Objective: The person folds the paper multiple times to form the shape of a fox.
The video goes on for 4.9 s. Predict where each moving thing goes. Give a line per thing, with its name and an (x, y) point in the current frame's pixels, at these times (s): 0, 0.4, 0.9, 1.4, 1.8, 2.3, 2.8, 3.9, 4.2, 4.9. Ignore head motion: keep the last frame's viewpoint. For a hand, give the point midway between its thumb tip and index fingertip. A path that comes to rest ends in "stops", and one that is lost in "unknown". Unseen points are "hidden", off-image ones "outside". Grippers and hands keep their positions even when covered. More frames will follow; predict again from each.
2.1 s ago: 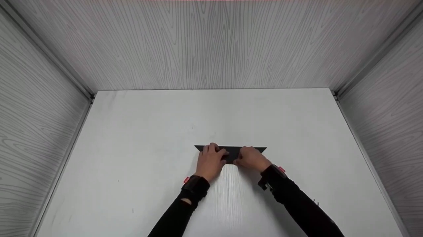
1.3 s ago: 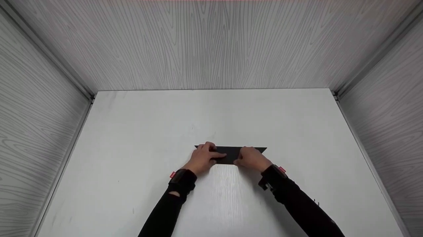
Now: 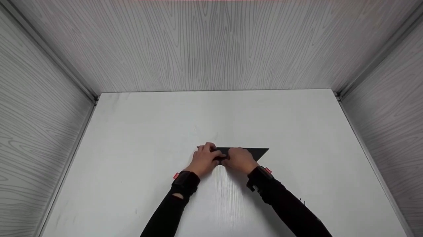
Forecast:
left hand: (218, 156) (218, 156) (219, 156) (219, 156) (219, 155) (219, 155) (226, 155) (213, 150) (225, 155) (227, 163)
right hand: (224, 159) (227, 159) (241, 161) (251, 162) (250, 162) (236, 160) (236, 161) (236, 161) (238, 160) (243, 155)

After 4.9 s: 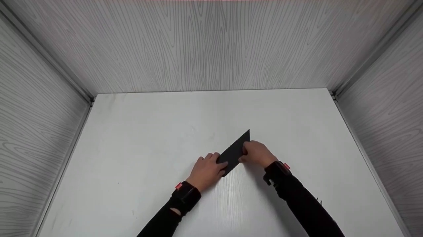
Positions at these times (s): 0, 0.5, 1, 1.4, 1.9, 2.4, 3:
right hand: (240, 154) (241, 148) (239, 149) (235, 145) (234, 143) (236, 147) (235, 155)

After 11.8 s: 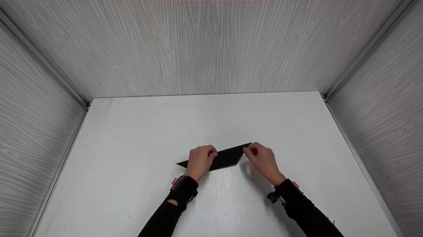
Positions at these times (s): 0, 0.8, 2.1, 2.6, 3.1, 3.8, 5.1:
right hand: (242, 149) (224, 159) (231, 151) (234, 146) (244, 145) (241, 151) (227, 168)

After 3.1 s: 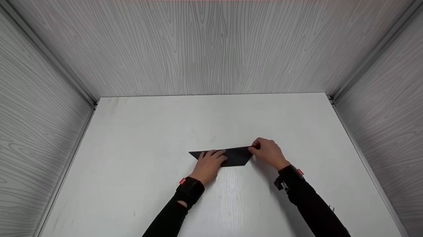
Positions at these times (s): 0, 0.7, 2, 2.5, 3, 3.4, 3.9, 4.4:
right hand: (249, 146) (246, 151) (232, 168) (232, 170) (231, 172) (230, 174) (230, 174) (233, 177)

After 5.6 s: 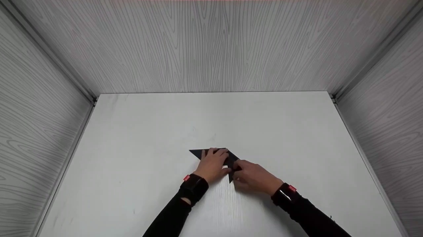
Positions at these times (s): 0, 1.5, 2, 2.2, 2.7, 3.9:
right hand: (233, 176) (229, 147) (230, 149) (231, 151) (244, 160) (231, 148)

